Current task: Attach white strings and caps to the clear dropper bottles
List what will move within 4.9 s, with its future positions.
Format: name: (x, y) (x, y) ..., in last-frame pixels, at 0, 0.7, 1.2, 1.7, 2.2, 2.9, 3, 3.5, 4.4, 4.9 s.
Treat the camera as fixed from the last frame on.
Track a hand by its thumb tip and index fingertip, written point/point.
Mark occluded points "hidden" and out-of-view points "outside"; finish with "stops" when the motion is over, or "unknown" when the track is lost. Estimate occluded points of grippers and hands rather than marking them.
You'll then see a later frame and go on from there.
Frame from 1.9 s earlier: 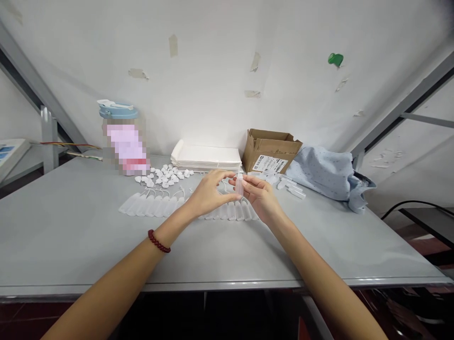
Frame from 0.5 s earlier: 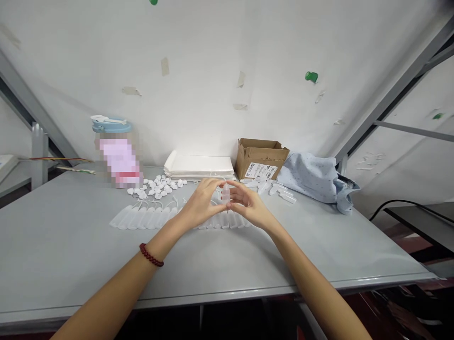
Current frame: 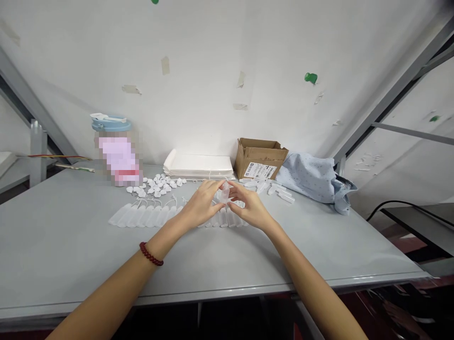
clear dropper bottle: (225, 192) (227, 191) (228, 191) (232, 192) (257, 206) (256, 217) stops
left hand: (226, 202)/(230, 185) (226, 197)/(230, 184) (226, 198)/(231, 184) (223, 202)/(234, 185) (220, 198)/(229, 179) (218, 195)/(224, 177) (218, 195)/(223, 176) (217, 194)/(221, 174) (216, 193)/(221, 173) (213, 189)/(217, 171)
right hand: (228, 205)/(223, 180) (226, 202)/(224, 177) (226, 203)/(226, 175) (233, 204)/(230, 179) (260, 215)/(253, 198) (261, 228)/(250, 210) (261, 229)/(250, 209) (260, 227)/(248, 209) (259, 231)/(251, 208) (259, 231)/(251, 208)

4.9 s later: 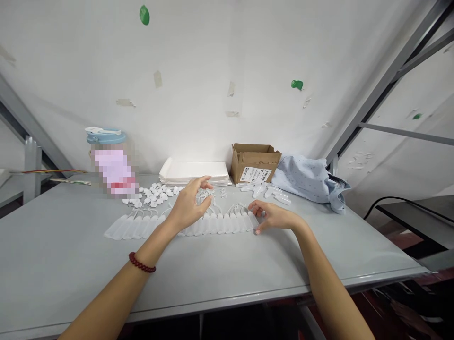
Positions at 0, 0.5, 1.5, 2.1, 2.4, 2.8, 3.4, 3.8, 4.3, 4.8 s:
left hand: (209, 196)/(212, 177) (205, 186)/(207, 180) (198, 182)/(189, 199) (196, 182)/(187, 197) (196, 182)/(188, 197) (197, 182)/(188, 196) (196, 182)/(188, 197) (197, 183)/(188, 197) (217, 190)/(220, 192) (222, 192)/(225, 194)
right hand: (257, 235)/(249, 213) (258, 234)/(249, 209) (259, 234)/(248, 211) (258, 235)/(247, 215) (256, 235)/(247, 215) (257, 236)/(247, 213) (257, 236)/(247, 215) (257, 236)/(247, 213) (267, 194)/(268, 189) (276, 194)/(268, 186)

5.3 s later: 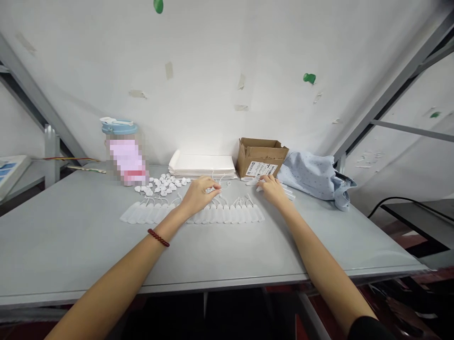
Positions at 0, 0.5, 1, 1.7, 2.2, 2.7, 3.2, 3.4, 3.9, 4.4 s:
clear dropper bottle: (260, 188) (236, 190) (234, 191) (234, 191) (234, 191) (237, 194) (230, 191) (232, 191) stops
white cap with string: (219, 188) (224, 184) (231, 187) (232, 188) (233, 188) (237, 186) (231, 182) (232, 182) stops
left hand: (220, 189)/(222, 190) (226, 185)/(226, 186) (229, 190)/(234, 189) (234, 189)/(236, 191) (231, 187)/(234, 194) (238, 205)/(239, 185) (234, 200)/(233, 183) (236, 201)/(234, 182) (238, 206)/(238, 184) (234, 201)/(237, 184)
right hand: (266, 187)/(256, 186) (234, 195)/(231, 188) (231, 197)/(231, 188) (229, 197)/(231, 189) (229, 195)/(233, 189) (233, 191)/(237, 188) (238, 200)/(233, 180) (236, 202)/(231, 180) (241, 203)/(232, 182) (234, 206)/(233, 182)

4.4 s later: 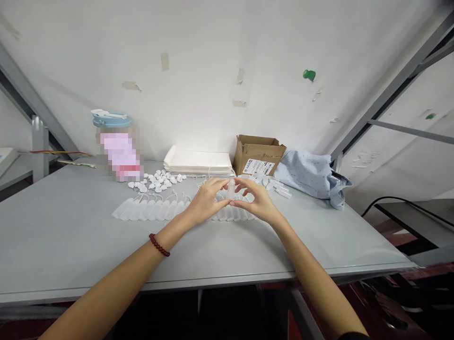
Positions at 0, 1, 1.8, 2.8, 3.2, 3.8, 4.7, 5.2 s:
clear dropper bottle: (231, 190) (259, 197) (260, 209) stops
white cap with string: (232, 179) (258, 188) (255, 201) stops
left hand: (230, 199)/(234, 182) (227, 197)/(234, 185) (226, 195)/(231, 183) (224, 194)/(231, 184) (224, 194)/(230, 183) (224, 194)/(230, 183) (225, 194)/(229, 184) (214, 184)/(218, 178)
right hand: (230, 204)/(229, 179) (260, 205)/(255, 190) (262, 220)/(253, 203) (261, 224)/(252, 200) (258, 221)/(251, 198) (262, 222)/(255, 203) (262, 223)/(259, 205) (262, 214)/(263, 200)

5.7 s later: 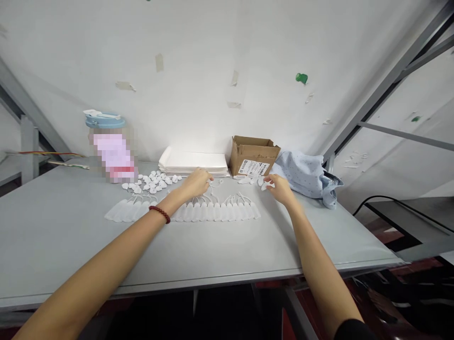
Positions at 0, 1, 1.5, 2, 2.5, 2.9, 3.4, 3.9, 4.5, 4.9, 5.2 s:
clear dropper bottle: (270, 183) (239, 178) (222, 181) (221, 183) (220, 183) (221, 184) (220, 185) (209, 202) (181, 234) (160, 242) (163, 243)
white cap with string: (211, 179) (203, 173) (214, 177) (215, 178) (216, 177) (221, 177) (220, 177) (213, 192) (185, 220) (165, 226) (169, 228)
left hand: (207, 183)/(213, 182) (203, 173)/(205, 171) (212, 176)/(212, 175) (213, 178)/(214, 177) (216, 178)/(218, 180) (218, 179)/(222, 180) (215, 184)/(219, 177) (212, 210)/(218, 191) (182, 243)/(189, 219) (162, 253)/(169, 228) (166, 254)/(175, 231)
right hand: (268, 187)/(262, 182) (241, 182)/(236, 177) (224, 187)/(220, 180) (223, 188)/(218, 179) (220, 189)/(213, 176) (219, 188)/(217, 178) (217, 187)/(220, 179) (208, 202)/(206, 194) (191, 230)/(186, 221) (206, 207)/(205, 207) (211, 202)/(210, 201)

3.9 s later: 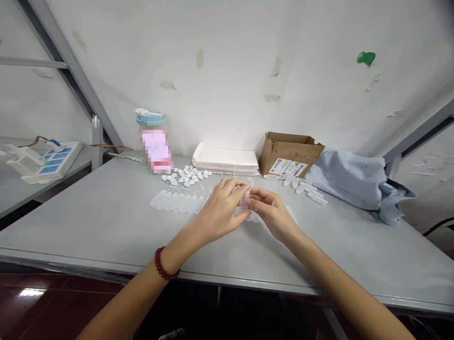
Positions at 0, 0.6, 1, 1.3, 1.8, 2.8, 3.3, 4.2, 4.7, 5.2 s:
clear dropper bottle: (244, 201) (217, 230) (195, 234) (198, 236) stops
white cap with string: (248, 191) (219, 216) (200, 220) (203, 221) stops
clear dropper bottle: hidden hidden hidden hidden hidden hidden (287, 181) (268, 178) stops
left hand: (247, 210)/(254, 191) (217, 239)/(224, 216) (197, 245)/(203, 222) (201, 246)/(208, 225) (202, 246)/(207, 223) (222, 182)/(222, 181) (219, 181)/(221, 183) (220, 178)/(221, 180) (225, 180)/(226, 184) (227, 182)/(228, 185)
right hand: (245, 201)/(242, 193) (228, 229)/(222, 218) (242, 206)/(240, 206) (247, 202)/(246, 201) (258, 194)/(256, 193) (293, 180)/(289, 180) (293, 184)/(284, 176) (277, 184)/(269, 183) stops

